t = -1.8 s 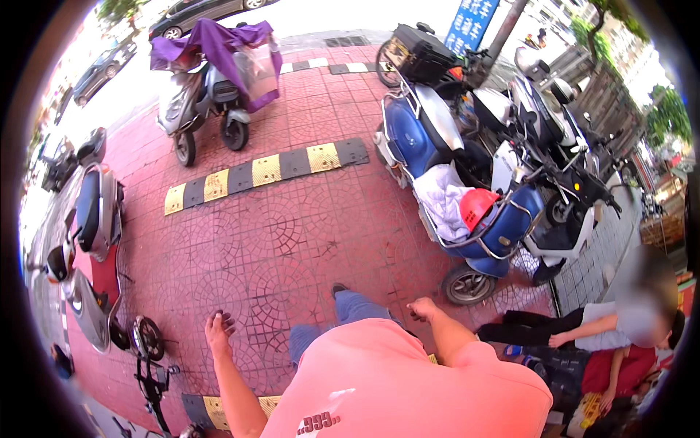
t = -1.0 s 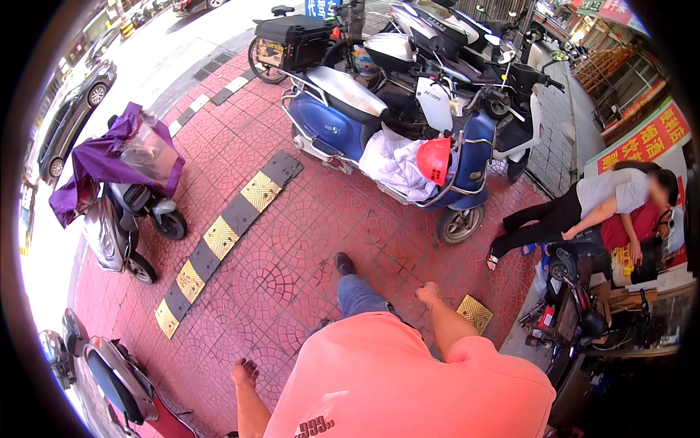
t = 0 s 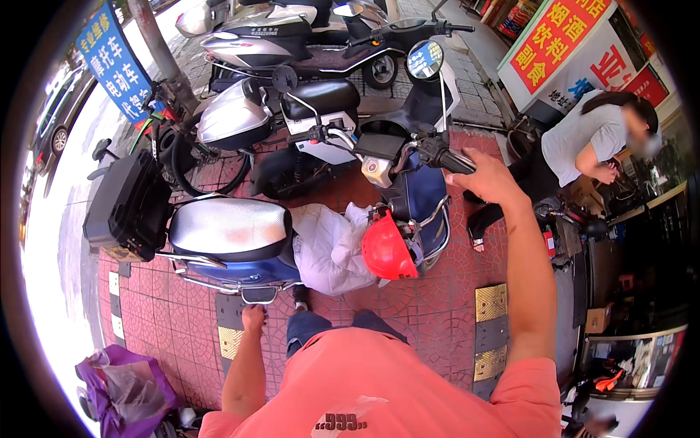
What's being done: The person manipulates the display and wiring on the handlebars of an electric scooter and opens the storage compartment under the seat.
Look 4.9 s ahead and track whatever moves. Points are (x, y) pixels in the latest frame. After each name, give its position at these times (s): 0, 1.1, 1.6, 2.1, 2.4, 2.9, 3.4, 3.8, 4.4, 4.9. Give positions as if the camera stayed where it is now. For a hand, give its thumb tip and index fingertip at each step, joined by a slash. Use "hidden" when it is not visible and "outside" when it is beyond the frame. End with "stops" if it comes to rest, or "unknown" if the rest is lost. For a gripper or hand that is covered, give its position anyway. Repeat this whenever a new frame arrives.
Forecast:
blue electric scooter with silver seat and black top case: (306, 230) (314, 237) (304, 240) (304, 243) (305, 236) (283, 241) (283, 241) (237, 244) (246, 241) (264, 251)
left hand: (260, 308)/(262, 308) (312, 155)/(317, 139) (314, 153)/(319, 134) (307, 153)/(303, 136) (270, 265)/(271, 256) outside (151, 400)/(154, 399) (140, 364)/(144, 365) (118, 231)/(121, 233) (140, 202)/(142, 206)
right hand: (452, 180)/(468, 150) (464, 193)/(477, 153) (466, 197)/(481, 161) (466, 194)/(480, 163) (488, 155)/(500, 141) (330, 304)/(336, 306) (160, 218)/(175, 207) (113, 183)/(126, 164) (125, 188)/(137, 183) (133, 212)/(139, 222)

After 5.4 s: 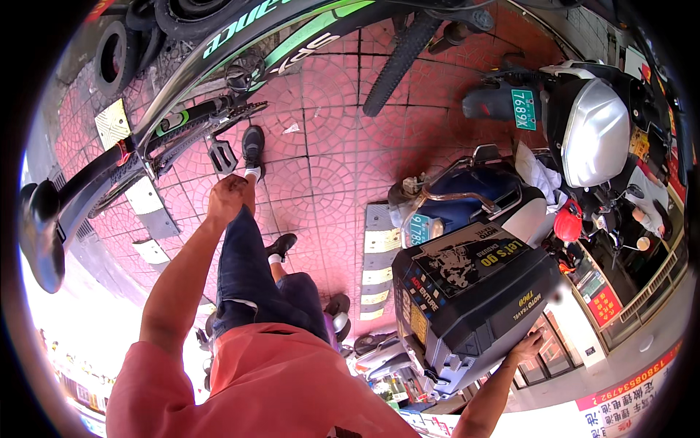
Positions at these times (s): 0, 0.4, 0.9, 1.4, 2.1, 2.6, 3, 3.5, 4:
left hand: (239, 184)/(242, 184) (203, 219)/(206, 220) (207, 226)/(209, 227) (201, 225)/(202, 224) (196, 215)/(197, 214) (336, 171)/(334, 171) (527, 202)/(523, 196) (554, 256)/(552, 244) (533, 307)/(540, 291)
right hand: (543, 327)/(538, 331) (545, 327)/(533, 337) (546, 325)/(533, 334) (546, 324)/(532, 331) (541, 325)/(536, 319) (535, 320)/(530, 315) (534, 322)/(525, 319) (526, 326)/(521, 329) (509, 342)/(505, 344)

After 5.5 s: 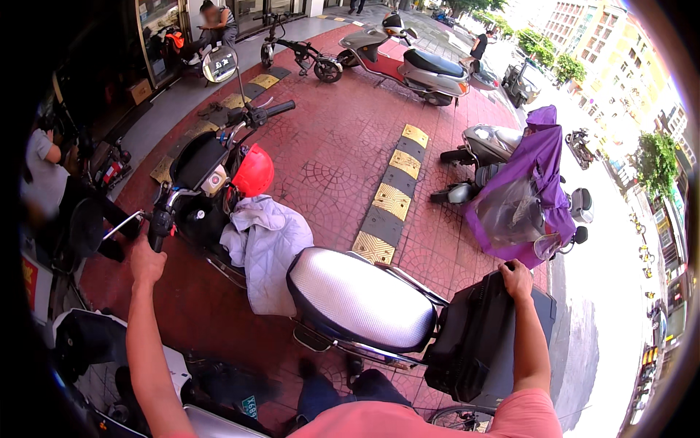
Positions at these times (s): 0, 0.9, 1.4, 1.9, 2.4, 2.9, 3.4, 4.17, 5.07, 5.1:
blue electric scooter with silver seat and black top case: (312, 279) (302, 285) (297, 271) (278, 265) (253, 244) (233, 223) (207, 211) (248, 276) (267, 278) (272, 280)
left hand: (157, 252)/(147, 231) (168, 246)/(153, 229) (158, 243)/(147, 224) (129, 207)/(126, 189) (118, 204)/(118, 182) (119, 203)/(114, 191) (126, 158)/(120, 153) (163, 255)/(155, 252) (284, 304)/(272, 305) (286, 305)/(273, 306)
right hand: (504, 266)/(508, 266) (502, 255)/(508, 257) (504, 262)/(511, 264) (435, 259)/(451, 241) (302, 186)/(308, 157) (294, 177)/(300, 159) (286, 149)/(293, 135) (296, 143)/(289, 128) (237, 126)/(216, 123) (239, 126)/(217, 122)

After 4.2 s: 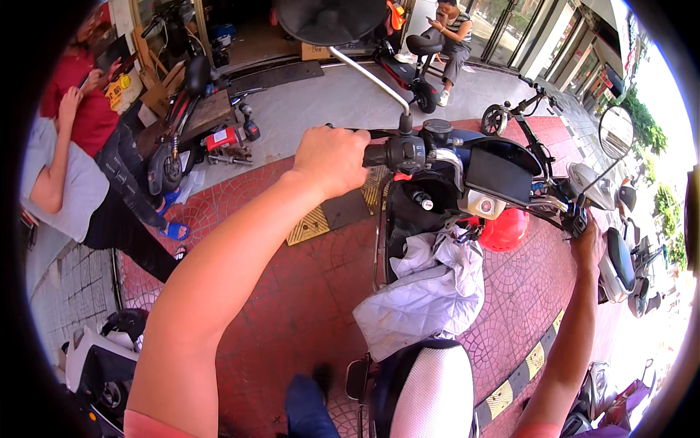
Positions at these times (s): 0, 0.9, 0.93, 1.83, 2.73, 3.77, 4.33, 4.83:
blue electric scooter with silver seat and black top case: (427, 312) (455, 343) (457, 351) (467, 380) (454, 379) (490, 392) (473, 402) (471, 405)
left hand: (362, 169)/(355, 153) (423, 376)/(407, 360) (424, 378)/(408, 363) (382, 392)/(360, 368) (364, 365)/(348, 322) (388, 368)/(377, 341) (397, 357)/(376, 318) (395, 351)/(365, 320)
right hand: (581, 232)/(587, 212) (590, 162)/(580, 131) (592, 164)/(584, 133) (585, 218)/(593, 191) (568, 245)/(581, 220) (545, 293)/(570, 278) (491, 425)/(478, 427) (496, 422)/(483, 421)

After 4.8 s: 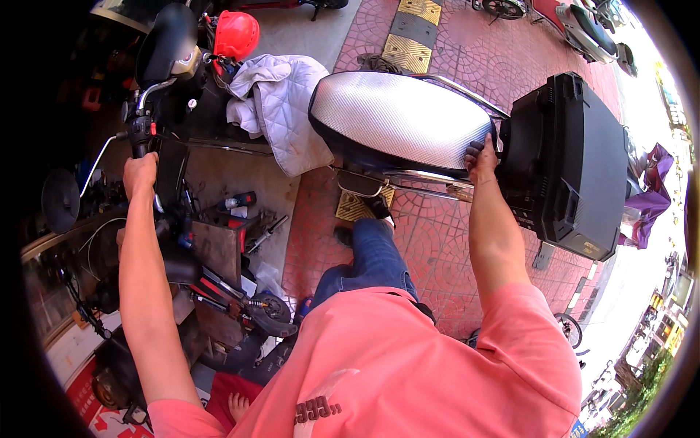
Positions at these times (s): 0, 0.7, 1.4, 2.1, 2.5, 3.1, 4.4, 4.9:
left hand: (152, 155)/(140, 160) (150, 169)/(138, 173) (160, 161)/(144, 164) (168, 169)/(154, 172) (171, 172)/(156, 174) (171, 166)/(159, 169) (151, 168)/(136, 161) (124, 168)/(112, 149)
right hand: (490, 132)/(474, 143) (487, 133)/(475, 148) (499, 138)/(482, 150) (500, 139)/(479, 148) (499, 139)/(480, 149) (501, 139)/(480, 148) (498, 139)/(480, 149) (472, 175)/(482, 188)

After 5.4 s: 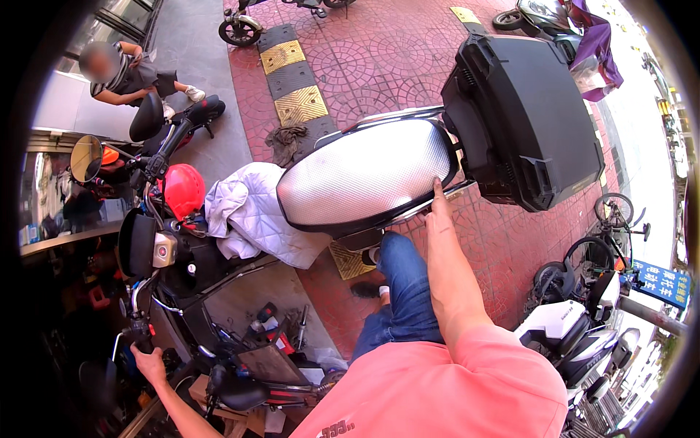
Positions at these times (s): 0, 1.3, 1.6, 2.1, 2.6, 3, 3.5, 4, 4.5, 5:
bunch of keys: hidden (182, 229) (182, 229) (182, 229) (182, 229) (199, 238) (200, 232) (213, 229) (208, 223) (209, 222)
left hand: (154, 350)/(137, 341) (162, 357)/(156, 353) (156, 357)/(151, 350) (151, 349)/(142, 345) (189, 293)/(185, 289) (200, 239)/(207, 246) (188, 228)/(201, 239) (195, 228)/(206, 234) (193, 230)/(198, 229) (190, 226)/(193, 220)
right hand: (437, 179)/(433, 189) (474, 171)/(463, 175) (476, 170)/(467, 172) (460, 165)/(454, 180) (461, 125)/(477, 128) (466, 130)/(461, 134) (474, 136)/(473, 141) (477, 136)/(478, 140) (474, 131)/(476, 136) (483, 134)/(482, 142)

